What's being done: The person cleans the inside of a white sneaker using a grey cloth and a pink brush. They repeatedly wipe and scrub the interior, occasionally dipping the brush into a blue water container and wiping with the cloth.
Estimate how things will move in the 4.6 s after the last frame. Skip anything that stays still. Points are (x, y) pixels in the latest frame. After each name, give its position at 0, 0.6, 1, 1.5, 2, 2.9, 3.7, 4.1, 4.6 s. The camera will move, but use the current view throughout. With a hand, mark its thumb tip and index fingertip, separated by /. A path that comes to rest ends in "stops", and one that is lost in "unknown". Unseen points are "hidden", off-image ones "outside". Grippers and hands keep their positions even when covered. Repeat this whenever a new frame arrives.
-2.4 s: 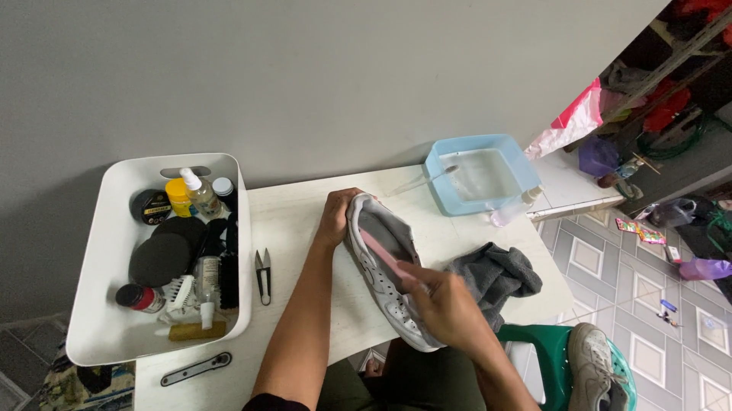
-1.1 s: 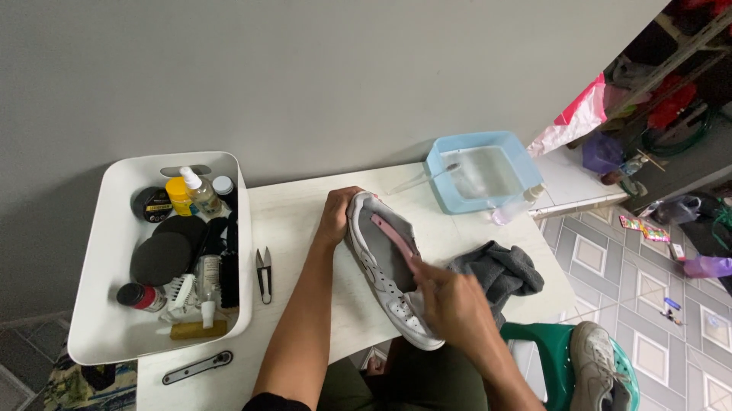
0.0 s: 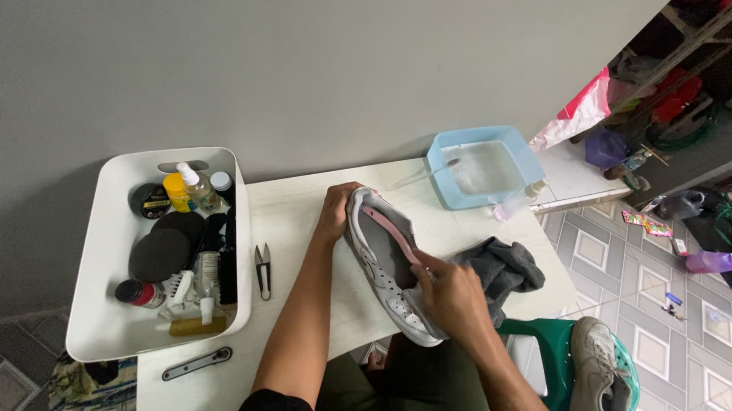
white sneaker: (390, 266) (391, 265) (391, 265) (391, 265) (393, 267) (397, 281) (398, 282) (395, 282) (392, 279)
pink brush: (400, 240) (396, 261) (397, 250) (395, 259) (402, 250) (394, 262) (389, 279) (381, 277) (387, 260)
left hand: (352, 187)/(374, 198) (353, 186)/(376, 198) (352, 189)/(376, 196) (354, 188)/(375, 198) (355, 185)/(375, 201) (345, 242)/(346, 218) (337, 246)/(343, 222) stops
right hand: (416, 268)/(416, 255) (411, 298)/(404, 276) (416, 275)/(406, 265) (410, 282)/(391, 282) (428, 278)/(416, 249) (436, 286)/(425, 290) (435, 285)/(436, 296) (413, 297)/(414, 307) (418, 262)/(401, 270)

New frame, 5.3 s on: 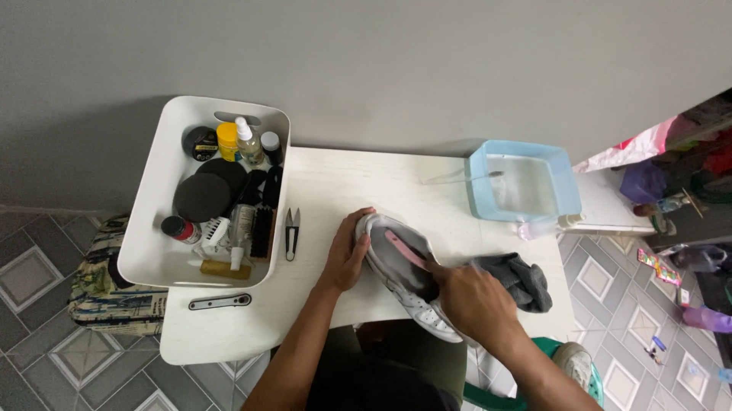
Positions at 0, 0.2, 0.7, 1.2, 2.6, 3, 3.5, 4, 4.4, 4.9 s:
white sneaker: (408, 275) (408, 276) (409, 277) (407, 277) (404, 276) (408, 277) (406, 278) (405, 277) (406, 277) (420, 284)
pink brush: (413, 256) (410, 259) (402, 253) (392, 266) (386, 270) (404, 256) (393, 261) (386, 268) (401, 256) (470, 238)
right hand: (451, 280)/(425, 261) (442, 287)/(449, 301) (416, 304)/(420, 317) (421, 291)/(418, 298) (420, 296)/(395, 292) (441, 275)/(419, 273) (422, 298)/(425, 308) (410, 291)/(411, 298) (423, 297)/(422, 301) (495, 264)/(481, 241)

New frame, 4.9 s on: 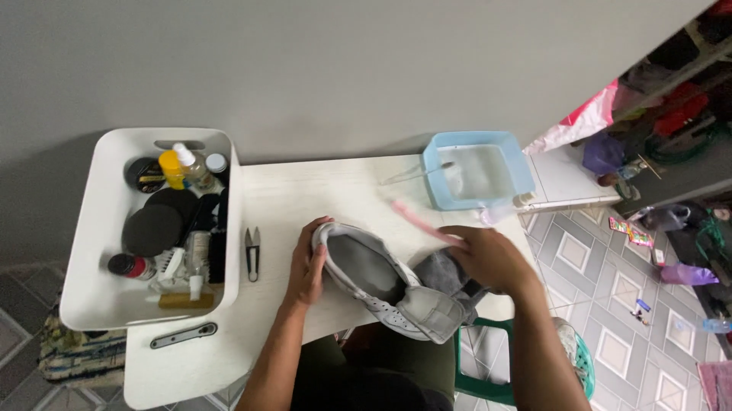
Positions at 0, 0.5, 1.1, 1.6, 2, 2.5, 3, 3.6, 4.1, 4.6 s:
white sneaker: (383, 282) (385, 282) (386, 284) (336, 241) (330, 246) (332, 244) (335, 248) (291, 311) (285, 347) (321, 248)
pink brush: (429, 228) (429, 205) stops
grey cloth: (446, 276) (478, 267) (561, 280) (422, 271) (407, 266) (403, 276) (422, 273) (372, 336) (366, 359) (394, 281)
left hand: (320, 242)/(329, 218) (323, 243)/(329, 218) (334, 250)/(329, 219) (329, 249)/(328, 215) (327, 253)/(328, 216) (326, 250)/(330, 217) (332, 251)/(334, 217) (289, 317)/(291, 287) (283, 352)/(284, 321) (320, 244)/(325, 216)
right hand: (454, 250)/(438, 230) (446, 287)/(452, 258) (593, 306)/(600, 313) (355, 269)/(342, 269) (351, 260)/(352, 265) (360, 278)/(333, 279) (348, 263)/(342, 260) (301, 329)/(298, 326) (289, 356)/(287, 355) (325, 257)/(328, 262)

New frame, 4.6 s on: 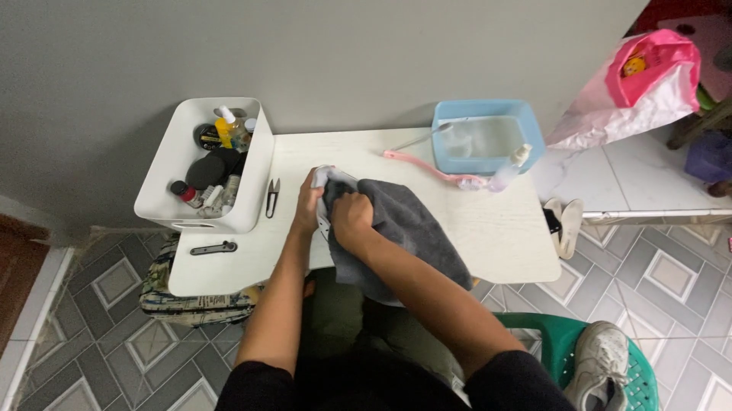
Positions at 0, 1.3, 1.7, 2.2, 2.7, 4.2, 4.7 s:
white sneaker: (328, 192) (359, 214) (366, 217) (372, 217) (373, 219) (370, 219) (367, 216)
pink brush: (435, 170) (435, 170) (435, 170) (427, 158) (433, 171) (491, 137) (382, 201)
grey cloth: (400, 237) (382, 200) (375, 193) (400, 182) stops
left hand: (326, 185)/(334, 166) (324, 186)/(332, 162) (327, 185)/(334, 161) (324, 175)/(330, 157) stops
right hand: (343, 215)/(346, 220) (517, 169)/(506, 174) (452, 202)/(441, 186) (437, 185)/(434, 161) (444, 178)/(444, 179) (509, 137)/(508, 134) (405, 208)/(400, 202)

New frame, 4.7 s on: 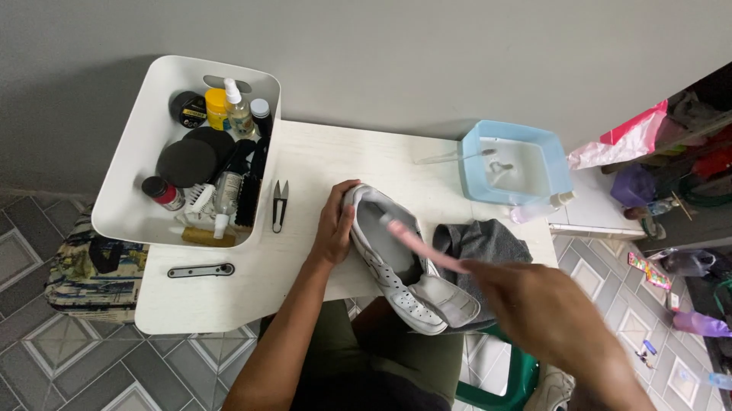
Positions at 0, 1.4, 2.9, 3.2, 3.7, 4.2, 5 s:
pink brush: (432, 253) (395, 251) (398, 228) (390, 238) (381, 241) (393, 256) (402, 256)
right hand: (479, 281)/(460, 263) (427, 274)/(432, 289) (421, 258)/(428, 275) (414, 272)/(422, 286) (403, 275)/(408, 291) (426, 278)/(422, 297) (437, 288)/(437, 303)

